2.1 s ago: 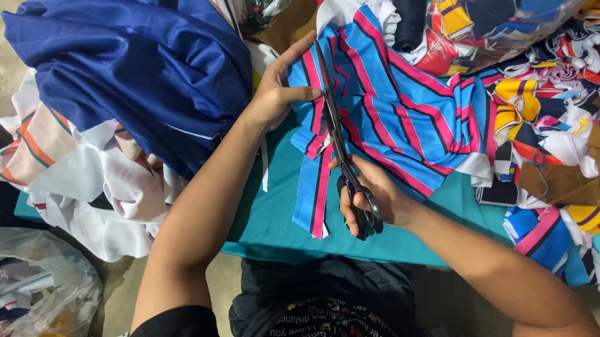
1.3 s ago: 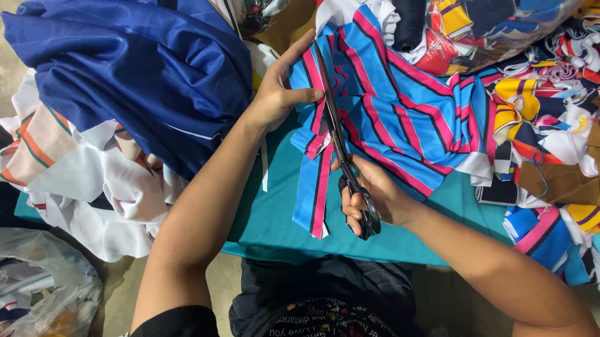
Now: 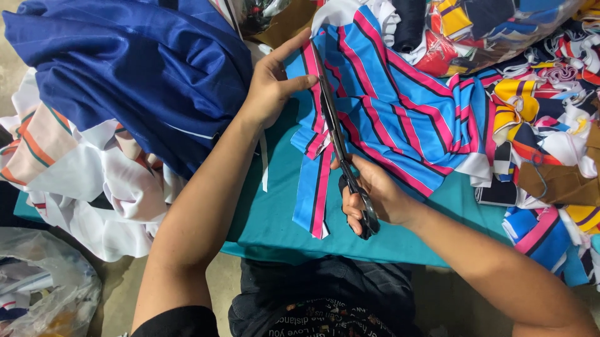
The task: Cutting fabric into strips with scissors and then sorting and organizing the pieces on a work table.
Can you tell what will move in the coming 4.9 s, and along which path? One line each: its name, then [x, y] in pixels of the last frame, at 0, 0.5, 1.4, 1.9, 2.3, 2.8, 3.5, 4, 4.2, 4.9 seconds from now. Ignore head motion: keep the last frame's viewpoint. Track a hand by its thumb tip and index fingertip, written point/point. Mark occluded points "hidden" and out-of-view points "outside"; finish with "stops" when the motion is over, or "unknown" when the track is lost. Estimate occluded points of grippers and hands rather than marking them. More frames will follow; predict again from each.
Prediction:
left hand: [314, 79]/[310, 33] [319, 88]/[311, 30] [321, 96]/[315, 34] [308, 68]/[309, 36] [318, 88]/[313, 32] [323, 96]/[316, 34] [312, 68]/[310, 31] [317, 86]/[313, 32] [321, 91]/[315, 36] [320, 93]/[314, 37]
right hand: [347, 198]/[331, 171] [352, 199]/[332, 171] [344, 201]/[332, 172] [340, 202]/[330, 173] [355, 206]/[332, 172] [354, 200]/[333, 172] [341, 197]/[330, 171] [358, 201]/[333, 172] [359, 200]/[333, 171] [349, 194]/[332, 170]

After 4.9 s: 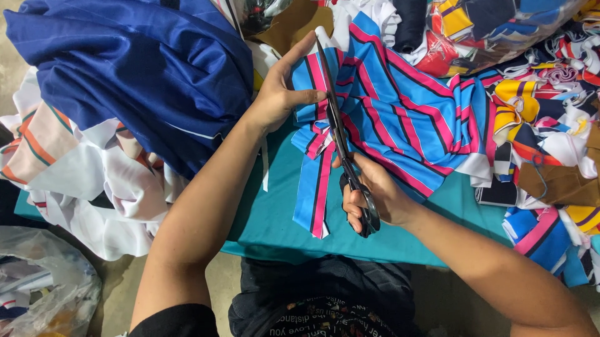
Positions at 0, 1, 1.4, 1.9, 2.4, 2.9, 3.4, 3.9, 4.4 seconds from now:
left hand: [321, 93]/[315, 37] [324, 99]/[315, 36] [324, 100]/[317, 37] [309, 63]/[316, 88] [307, 67]/[273, 12] [308, 68]/[303, 35] [311, 88]/[306, 32] [318, 92]/[310, 32] [318, 94]/[313, 33]
right hand: [349, 194]/[332, 171] [340, 197]/[331, 172] [337, 199]/[331, 172] [338, 191]/[330, 169] [340, 195]/[328, 173] [342, 200]/[328, 173] [354, 196]/[329, 171] [346, 193]/[330, 169] [341, 197]/[329, 170]

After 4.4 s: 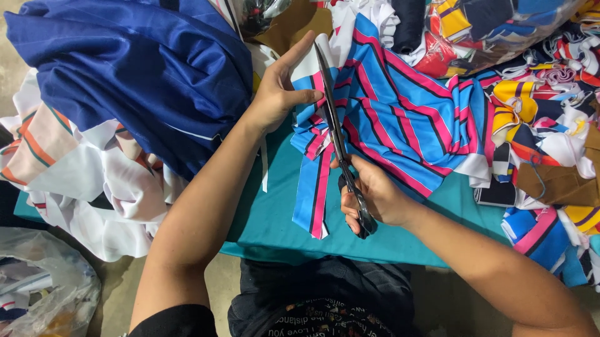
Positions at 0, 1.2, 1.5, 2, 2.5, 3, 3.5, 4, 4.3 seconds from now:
large black scissors: [339, 147] [341, 138] [338, 138] [338, 138] [334, 126] [325, 120] [326, 122] stops
left hand: [318, 95]/[313, 35] [315, 65]/[326, 64] [311, 64]/[319, 59] [308, 67]/[304, 67] [299, 62]/[299, 63] [294, 57]/[298, 55] [292, 54]/[300, 61] stops
right hand: [340, 197]/[329, 171] [346, 191]/[329, 163] [347, 187]/[324, 154] [354, 182]/[324, 150] [353, 165]/[325, 147] [344, 156]/[312, 148] [346, 166]/[316, 152] [338, 169]/[314, 153] [336, 170]/[314, 154]

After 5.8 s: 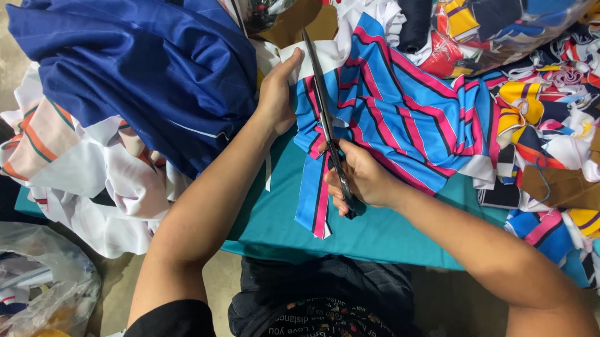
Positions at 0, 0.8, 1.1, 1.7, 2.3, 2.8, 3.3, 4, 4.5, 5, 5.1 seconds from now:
large black scissors: [328, 131] [330, 125] [332, 122] [331, 121] [331, 121] [330, 121] [358, 82] [398, 94] stops
blue and pink striped fabric strip: [311, 139] [311, 139] [312, 139] [312, 140] [312, 140] [312, 140] [319, 145] [321, 150] stops
left hand: [299, 50]/[310, 57] [304, 57]/[304, 56] [303, 60]/[304, 56] [305, 63]/[307, 57] [303, 63]/[306, 60] [304, 65]/[315, 58] [315, 67]/[313, 55] [340, 94]/[330, 90] [344, 102]/[335, 101] [347, 100]/[336, 99] [346, 99]/[340, 97]
right hand: [325, 176]/[316, 157] [337, 171]/[316, 152] [337, 166]/[318, 151] [333, 164]/[318, 147] [332, 164]/[317, 147] [332, 168]/[319, 148] [345, 144]/[364, 79] [562, 97]/outside [475, 161]/[470, 124] [569, 175]/outside [551, 149]/[553, 151]

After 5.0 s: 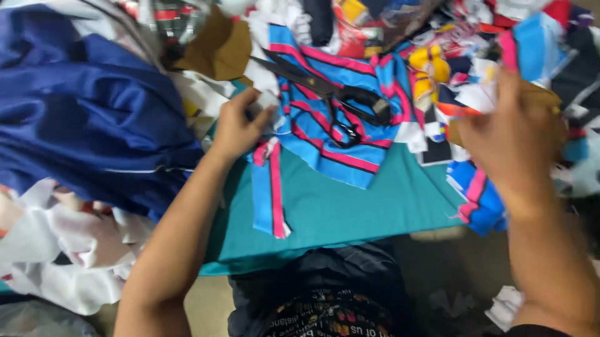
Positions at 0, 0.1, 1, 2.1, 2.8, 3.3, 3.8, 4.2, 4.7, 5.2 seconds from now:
blue and pink striped fabric strip: [266, 154] [266, 153] [277, 146] [382, 103] [331, 119] [312, 120] [369, 118] [350, 114] [320, 99] [269, 90]
left hand: [273, 106]/[263, 108] [272, 106]/[266, 105] [423, 116]/[425, 103] [296, 190]/[311, 194] [335, 106]/[343, 87] [288, 72]/[296, 70] [336, 151]/[333, 169] [338, 123]/[311, 90] [296, 58]/[310, 71] [190, 46]/[208, 51]
right hand: [478, 121]/[503, 71] [461, 102]/[462, 103] [436, 53]/[415, 51] outside [359, 76]/[353, 67] [326, 147]/[316, 147] [375, 111]/[338, 80] [362, 131]/[347, 132] [316, 126]/[309, 119] [327, 135]/[338, 150]

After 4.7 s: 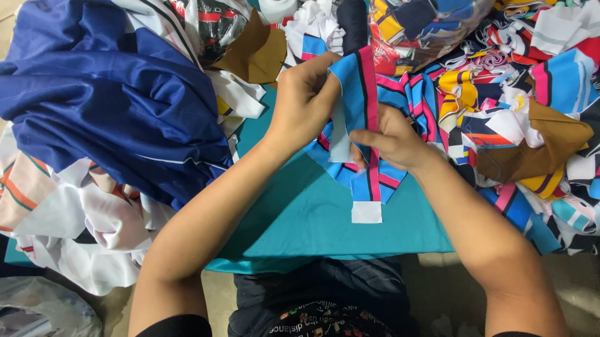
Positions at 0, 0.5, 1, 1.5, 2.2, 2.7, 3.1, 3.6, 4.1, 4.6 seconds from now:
blue and pink striped fabric strip: [358, 108] [308, 94] [302, 150] [337, 158] [315, 164] [310, 149] [309, 142] [311, 135] [326, 145] [338, 152]
left hand: [345, 66]/[354, 80] [240, 45]/[257, 51] [229, 147]/[234, 132] [325, 166]/[332, 160] [338, 153]/[339, 137] [308, 138]/[311, 141] [287, 125]/[287, 129] [292, 118]/[296, 116] [328, 159]/[337, 158] [334, 151]/[336, 148]
right hand: [349, 134]/[342, 126] [358, 143]/[366, 159] [343, 151]/[348, 162] [352, 151]/[348, 159] [339, 148]/[334, 145] [344, 156]/[340, 146] [363, 152]/[355, 151] [363, 130]/[361, 124] [343, 139]/[340, 136] [341, 137]/[335, 141]

